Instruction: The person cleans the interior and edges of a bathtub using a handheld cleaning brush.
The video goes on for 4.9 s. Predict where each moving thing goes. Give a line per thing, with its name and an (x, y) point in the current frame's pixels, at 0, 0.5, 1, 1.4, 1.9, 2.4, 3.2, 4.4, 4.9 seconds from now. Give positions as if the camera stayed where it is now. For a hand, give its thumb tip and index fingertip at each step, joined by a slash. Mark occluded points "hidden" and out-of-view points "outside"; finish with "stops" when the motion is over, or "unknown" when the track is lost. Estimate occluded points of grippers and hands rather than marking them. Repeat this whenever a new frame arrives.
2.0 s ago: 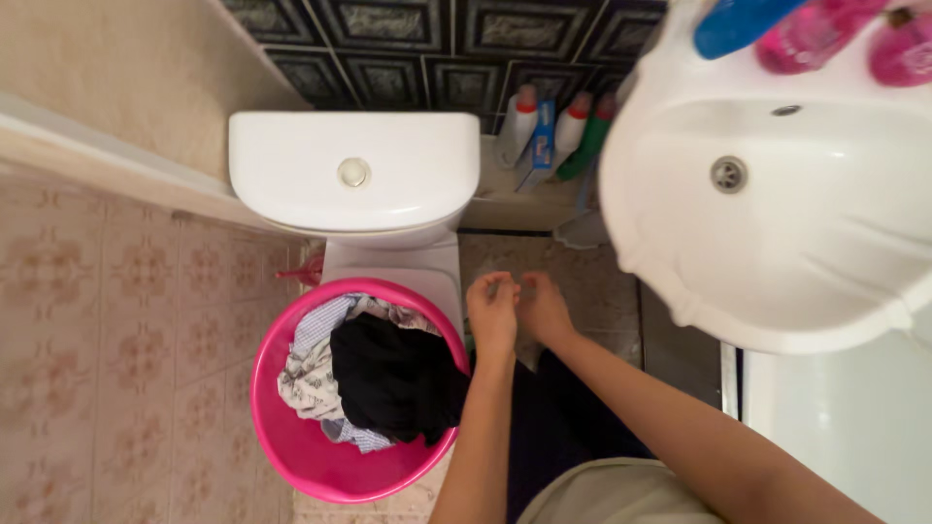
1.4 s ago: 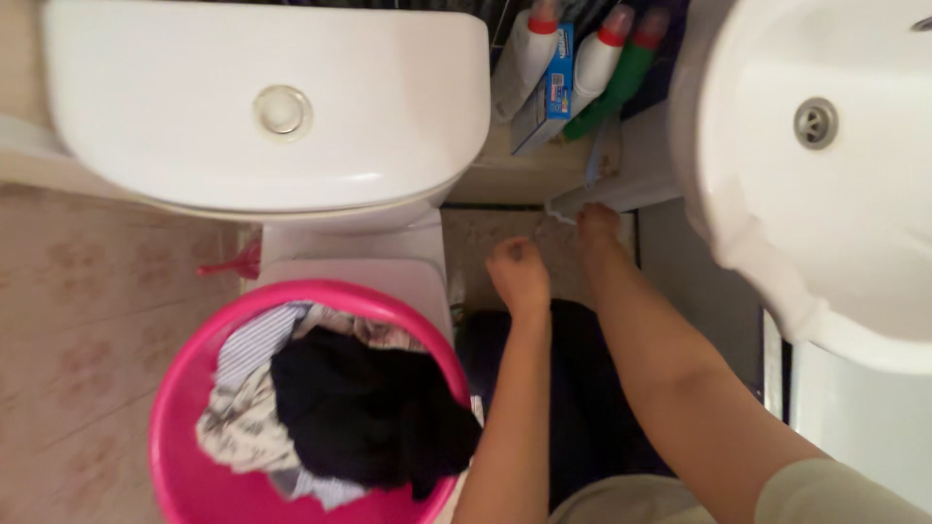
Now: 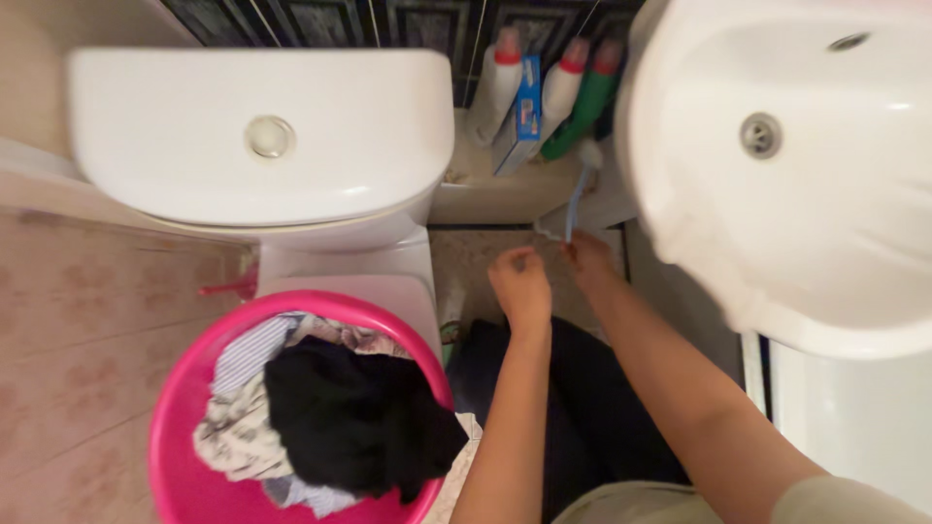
blue cleaning brush with white bristles: (577, 194) (740, 196) hidden hidden hidden hidden hidden hidden hidden
left hand: (532, 253)/(526, 250) (750, 276)/(733, 260) outside outside outside outside outside outside outside
right hand: (572, 230)/(568, 227) (697, 271)/(678, 271) outside outside outside outside outside unknown

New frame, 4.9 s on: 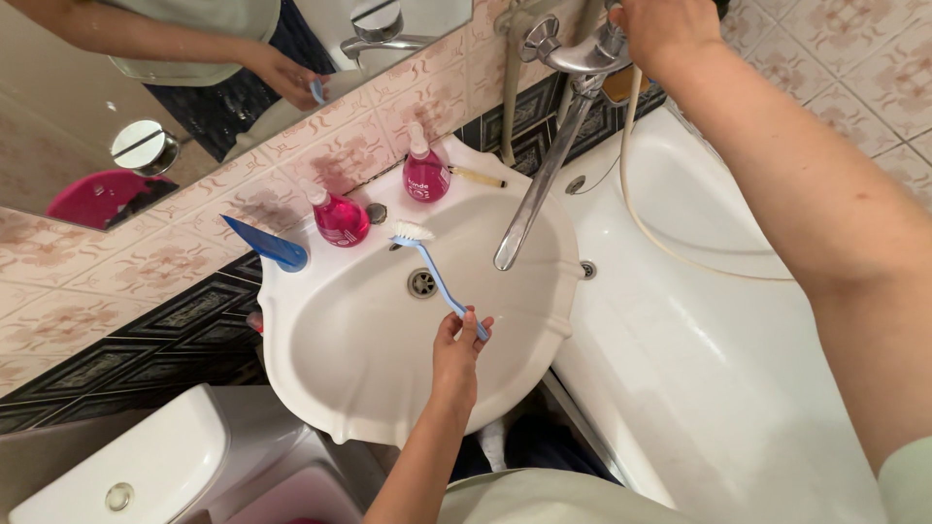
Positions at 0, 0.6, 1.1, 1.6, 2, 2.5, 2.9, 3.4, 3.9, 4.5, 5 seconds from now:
blue cleaning brush with white bristles: (441, 285) (470, 265) (485, 269) (491, 272) (505, 299) (502, 322) (504, 325) (492, 318) (490, 315) (494, 322) (483, 336)
left hand: (468, 313)/(474, 311) (508, 278)/(501, 277) (514, 294)/(501, 294) (514, 296)/(500, 299) (519, 319)/(509, 321) (515, 340)/(506, 342) (514, 341)/(511, 345) (500, 340)/(500, 332) (498, 325)/(498, 331) (488, 338)/(501, 343) (472, 355)/(489, 359)
right hand: (615, 18)/(634, 16) (628, 151)/(634, 158) (505, 284)/(505, 282) (513, 289)/(509, 283) (511, 268)/(508, 272) (512, 259)/(506, 264) (515, 263)/(509, 266) (512, 282)/(512, 275) (514, 259)/(508, 268) stops

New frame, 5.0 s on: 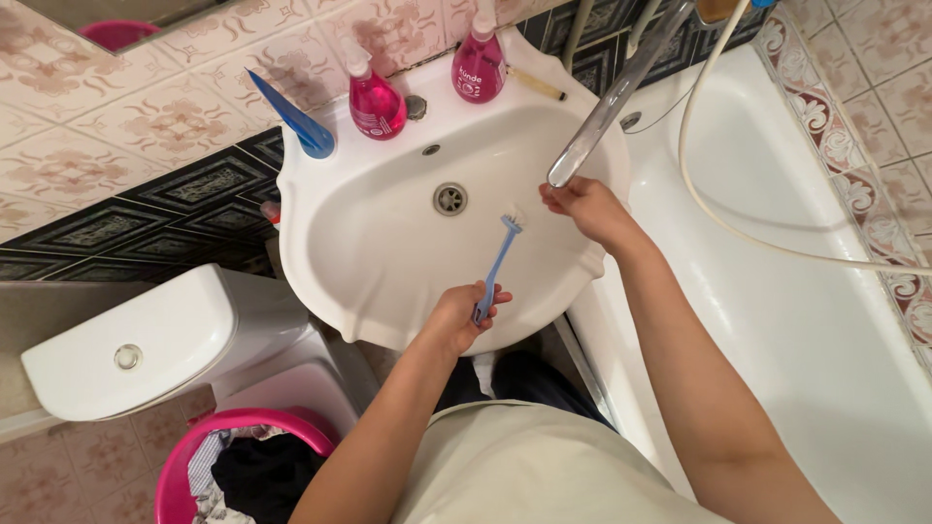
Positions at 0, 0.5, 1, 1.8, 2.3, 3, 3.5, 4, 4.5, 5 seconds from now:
blue cleaning brush with white bristles: (497, 265) (504, 265) (501, 266) (497, 258) (525, 207) (537, 224) (527, 205) (529, 236) (520, 255) (515, 261)
left hand: (481, 283)/(498, 291) (485, 281)/(503, 289) (483, 283)/(501, 291) (481, 275)/(499, 283) (529, 216)/(534, 215) (538, 233)/(543, 233) (529, 214)/(535, 214) (525, 251)/(532, 251) (508, 267)/(519, 267) (501, 271)/(514, 275)

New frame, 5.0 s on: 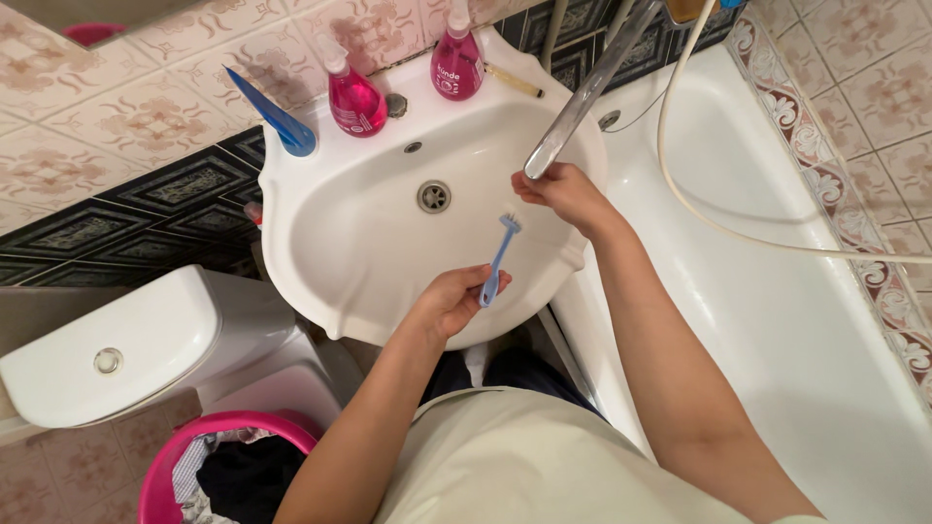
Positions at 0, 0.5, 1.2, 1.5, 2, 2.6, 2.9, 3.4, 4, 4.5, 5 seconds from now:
blue cleaning brush with white bristles: (498, 258) (496, 255) (486, 249) (486, 250) (505, 256) (496, 261) (492, 267) (495, 254) (508, 259) (488, 255) (459, 255)
left hand: (484, 267)/(498, 271) (483, 265)/(496, 269) (473, 281)/(469, 263) (469, 283)/(471, 265) (492, 274)/(505, 269) (484, 280)/(500, 276) (480, 289)/(496, 284) (484, 275)/(495, 266) (497, 285)/(496, 266) (470, 289)/(475, 263) (454, 289)/(443, 264)
right hand: (527, 177)/(519, 181) (524, 187)/(521, 195) (535, 183)/(526, 187) (533, 189)/(527, 194) (546, 259)/(543, 256) (544, 270)/(540, 265) (547, 271)/(546, 267) (551, 275)/(552, 272) (516, 291)/(508, 279) (539, 273)/(533, 263) (761, 7)/outside

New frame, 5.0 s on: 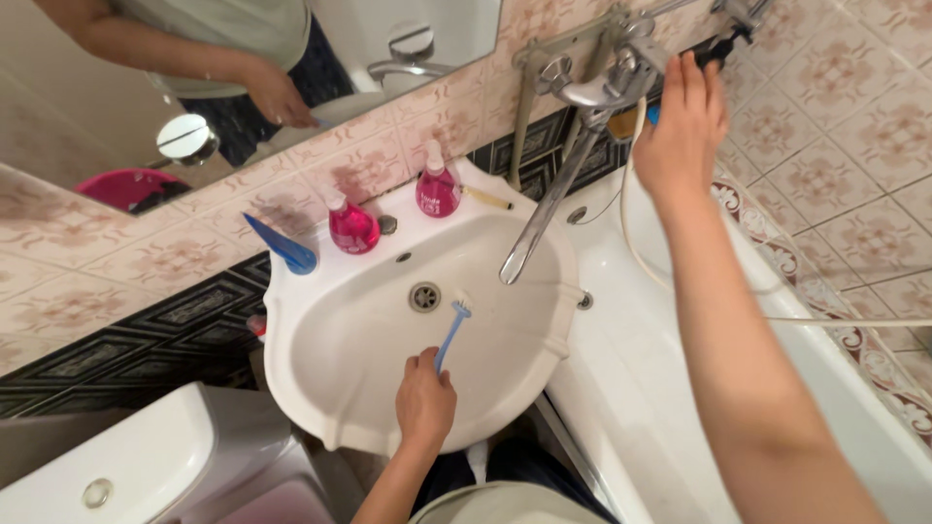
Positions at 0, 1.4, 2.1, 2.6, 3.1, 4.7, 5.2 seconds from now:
blue cleaning brush with white bristles: (447, 339) (430, 306) (458, 303) (482, 330) (486, 340) (484, 332) (481, 324)
chrome faucet lever: (651, 52) (646, 64) hidden hidden (636, 9) hidden hidden
left hand: (445, 371)/(433, 349) (337, 275)/(322, 242) (297, 250)/(369, 244) (414, 282)/(394, 281) (654, 107)/(650, 48) (647, 79)/(651, 76) (436, 223)/(435, 210)
right hand: (655, 122)/(672, 63) (427, 321)/(431, 325) (455, 336)/(451, 324) (489, 335)/(472, 342) (497, 350)/(482, 360) (493, 336)/(480, 347) (497, 336)/(485, 348)

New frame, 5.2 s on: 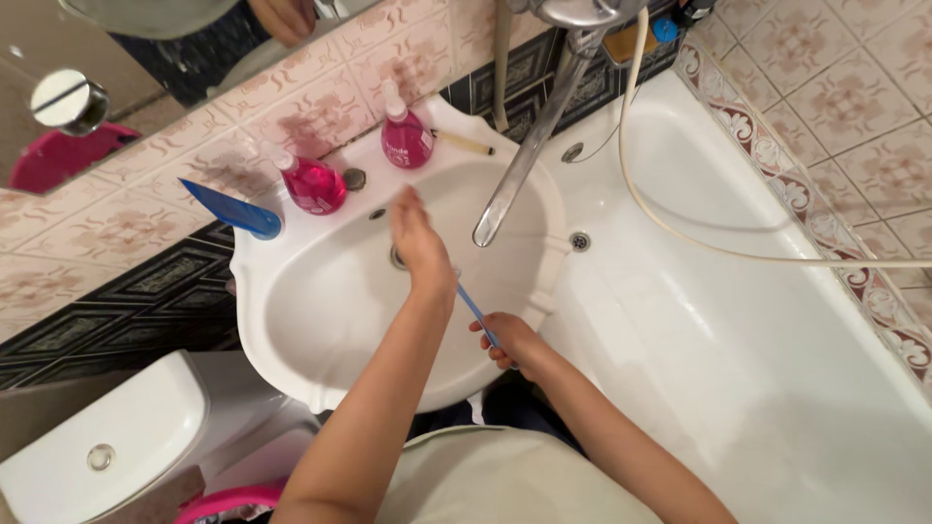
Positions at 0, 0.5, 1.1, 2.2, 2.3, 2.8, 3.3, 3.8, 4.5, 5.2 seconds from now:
blue cleaning brush with white bristles: (472, 306) (495, 332) (470, 259) (464, 236) (463, 236) (464, 237) (462, 234) (468, 238) stops
left hand: (416, 200)/(415, 185) (490, 245)/(491, 228) (477, 278)/(483, 273) (491, 276)/(485, 261) (491, 274)/(485, 261) (489, 274)/(483, 259) (489, 273)/(480, 258) (490, 273)/(484, 262) (491, 258)/(493, 250) (477, 244)/(493, 261)
right hand: (489, 319)/(477, 331) (491, 317)/(488, 335) (482, 271)/(475, 270) (472, 255)/(482, 258) (470, 253)/(480, 258) (476, 254)/(479, 255) (481, 248)/(484, 257) (476, 244)/(489, 261) (495, 264)/(483, 259) (496, 278)/(487, 271)

